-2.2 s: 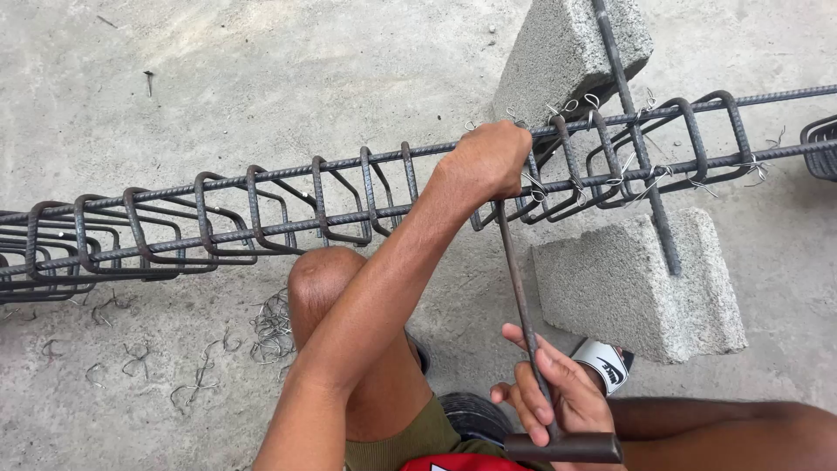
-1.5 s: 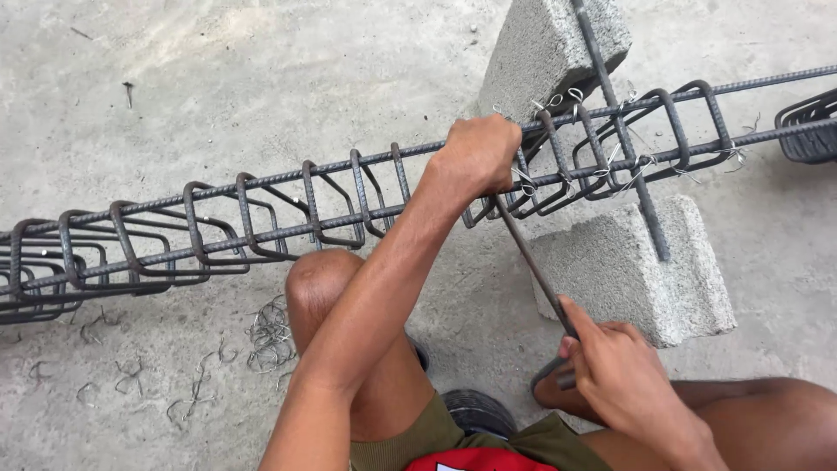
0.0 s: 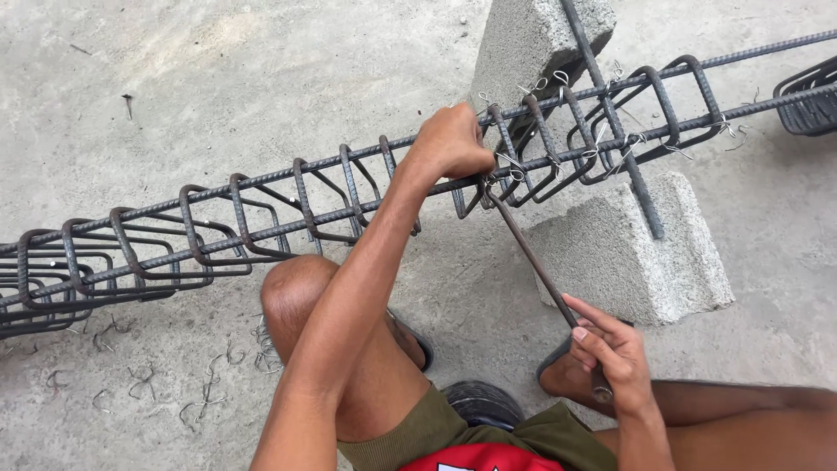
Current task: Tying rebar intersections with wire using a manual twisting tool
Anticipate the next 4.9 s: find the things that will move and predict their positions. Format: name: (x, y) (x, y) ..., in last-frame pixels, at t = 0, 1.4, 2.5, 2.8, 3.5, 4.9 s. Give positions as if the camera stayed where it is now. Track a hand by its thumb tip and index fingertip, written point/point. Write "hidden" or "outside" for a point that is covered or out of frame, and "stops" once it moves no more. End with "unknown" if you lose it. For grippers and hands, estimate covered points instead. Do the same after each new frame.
T-handled metal wire-twisting hook: (545, 280) (513, 296) (574, 298) (584, 292) (512, 169) (501, 156)
left hand: (475, 168)/(473, 160) (459, 162)/(462, 169) (495, 184)/(478, 182) (501, 186)/(469, 184) (468, 199)/(458, 193) (467, 177)/(467, 181)
right hand: (577, 337)/(571, 299) (548, 334)/(530, 308) (627, 341)/(604, 318) (639, 339)/(617, 308) (535, 211)/(523, 177) (522, 202)/(508, 170)

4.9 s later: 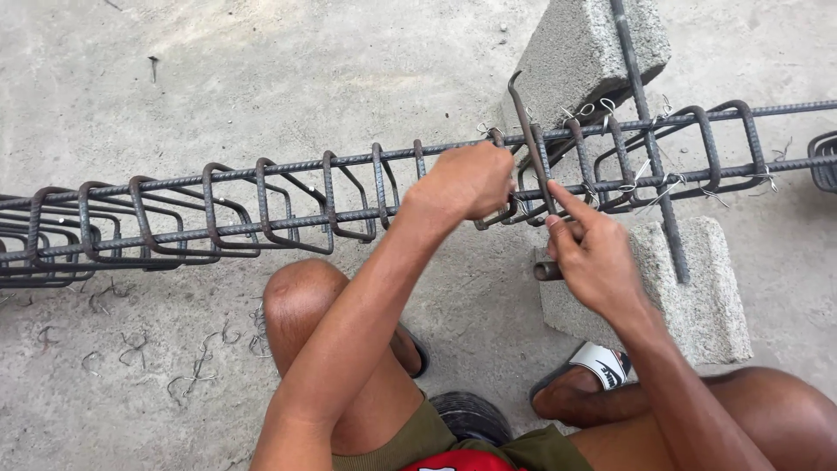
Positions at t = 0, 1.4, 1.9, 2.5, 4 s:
T-handled metal wire-twisting hook: (540, 174) (519, 206) (503, 207) (495, 212) (511, 279)
left hand: (498, 188)/(496, 192) (467, 181)/(455, 185) (448, 169)/(441, 179) (441, 172)/(433, 182) (526, 219)/(503, 194)
right hand: (556, 224)/(545, 189) (525, 261)/(524, 220) (512, 270)/(511, 231) (504, 268)/(500, 229) (547, 333)/(529, 287)

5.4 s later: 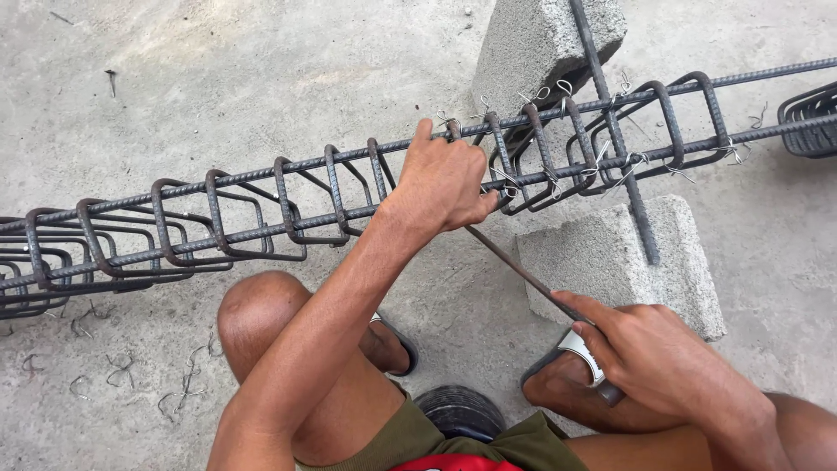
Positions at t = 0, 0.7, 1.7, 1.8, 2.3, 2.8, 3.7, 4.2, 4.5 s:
T-handled metal wire-twisting hook: (527, 276) (603, 264) (493, 173) (483, 176) (483, 177) (448, 203) (457, 185) (455, 181) (501, 148)
left hand: (486, 194)/(459, 187) (483, 169)/(460, 171) (475, 194)/(463, 195) (475, 193)/(463, 193) (469, 188)/(459, 188) (401, 153)/(393, 159) (422, 154)/(415, 163) (429, 155)/(418, 165) (446, 169)/(443, 168)
right hand: (585, 333)/(562, 298) (675, 332)/(638, 291) (502, 232)/(499, 197) (493, 238)/(488, 201) (491, 235)/(489, 199) (470, 262)/(461, 226) (469, 241)/(465, 204) (465, 238)/(464, 203) (510, 215)/(510, 175)

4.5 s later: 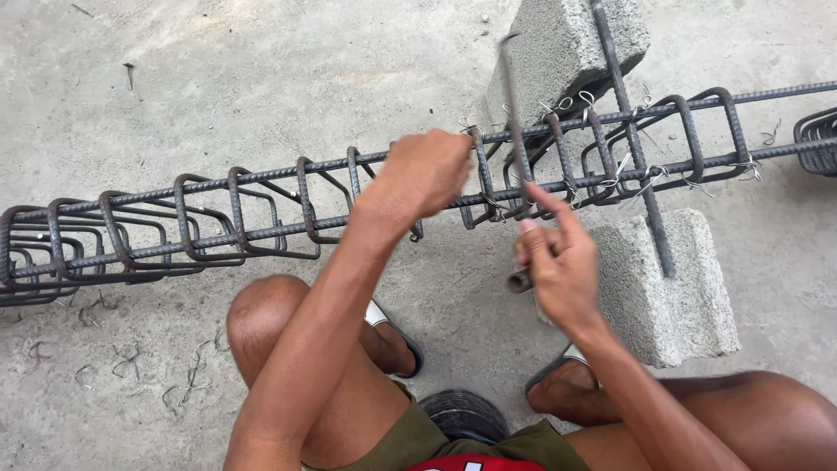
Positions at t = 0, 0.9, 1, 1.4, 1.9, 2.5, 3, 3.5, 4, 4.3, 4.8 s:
T-handled metal wire-twisting hook: (519, 154) (573, 152) (571, 153) (568, 154) (562, 160) (562, 161) (555, 145) (557, 165) (564, 162) (555, 155) (541, 171)
left hand: (460, 173)/(457, 173) (493, 205)/(506, 194) (495, 203)/(509, 194) (503, 214)/(506, 191) (498, 193)/(485, 174) (503, 194)/(489, 169) outside/(38, 167) (346, 362)/(342, 371) (338, 343)/(331, 350) (342, 350)/(332, 362) (321, 366)/(315, 391)
right hand: (525, 222)/(527, 182) (582, 217)/(586, 178) (582, 217)/(585, 179) (578, 217)/(582, 178) (574, 221)/(576, 183) (573, 223)/(575, 184) (564, 221)/(568, 177) (566, 232)/(571, 190) (572, 229)/(579, 188) (563, 218)/(568, 180) (555, 236)/(560, 196)

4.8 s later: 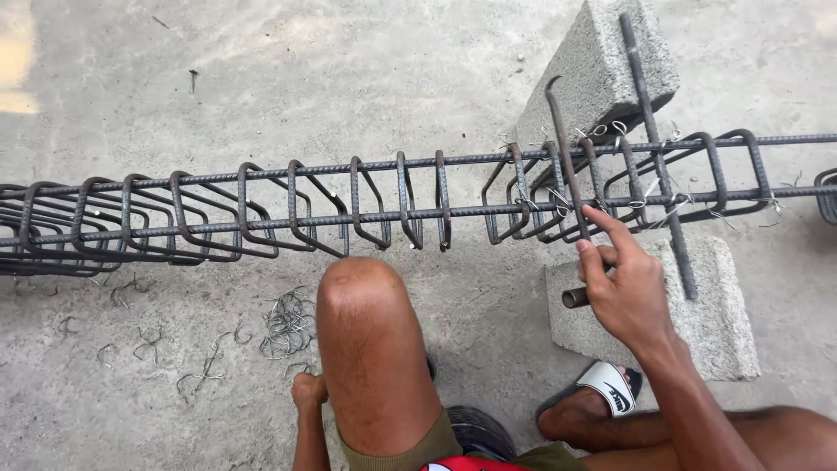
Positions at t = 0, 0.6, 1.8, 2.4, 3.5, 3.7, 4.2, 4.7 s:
T-handled metal wire-twisting hook: (572, 183) (558, 200) (604, 158) (605, 160) (544, 187) (544, 180) stops
thin silver tie wire: hidden (193, 291) (544, 137) (543, 140) hidden hidden (505, 125) (508, 129)
left hand: (332, 365)/(323, 390) (205, 305)/(210, 285) (542, 143)/(536, 174) (532, 139)/(530, 174) (498, 118)/(482, 149) (500, 122)/(482, 151) (505, 119)/(488, 148) (507, 122)/(490, 149)
right hand: (581, 245)/(587, 208) (572, 247)/(570, 211) (610, 217)/(610, 180) (606, 229)/(619, 186) (549, 253)/(543, 218) (548, 241)/(544, 208) (545, 238)/(547, 209) (544, 234)/(547, 201)

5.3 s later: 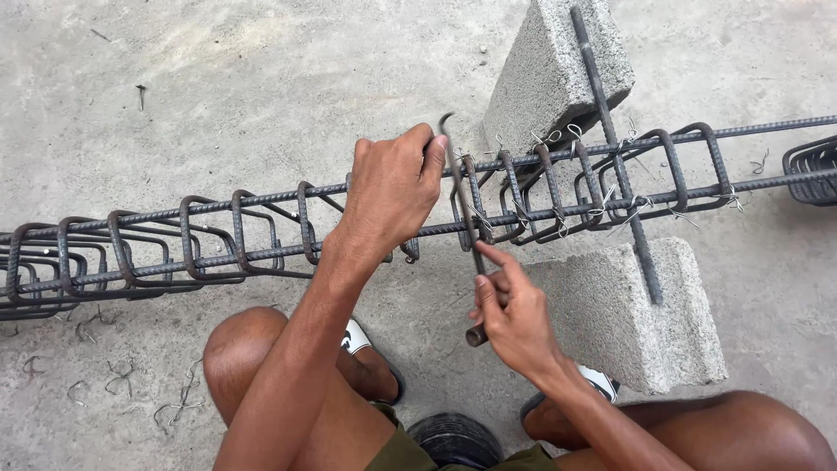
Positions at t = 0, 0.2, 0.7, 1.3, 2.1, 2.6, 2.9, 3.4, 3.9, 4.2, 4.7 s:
T-handled metal wire-twisting hook: (467, 220) (461, 224) (456, 223) (583, 170) (571, 167) stops
thin silver tie wire: hidden hidden hidden (488, 160) (524, 208) (518, 204) (532, 210) (553, 233) (563, 246) (557, 260) (560, 270)
left hand: (442, 142)/(432, 168) (443, 143)/(432, 169) (438, 145)/(432, 170) (475, 160)/(489, 185) (516, 189)/(533, 189) (530, 216)/(533, 205) (546, 223)/(542, 226) (548, 215)/(534, 172) (555, 237)/(523, 269) (551, 259)/(506, 279) (545, 267)/(532, 282)
right hand: (482, 280)/(479, 243) (474, 281)/(472, 245) (471, 281)/(469, 245) (593, 219)/(600, 185) (527, 233)/(529, 210) (536, 230)/(526, 238) (549, 232)/(563, 189) (562, 247)/(555, 276) (577, 250)/(576, 302) (566, 265)/(575, 308) (566, 274)/(615, 307)

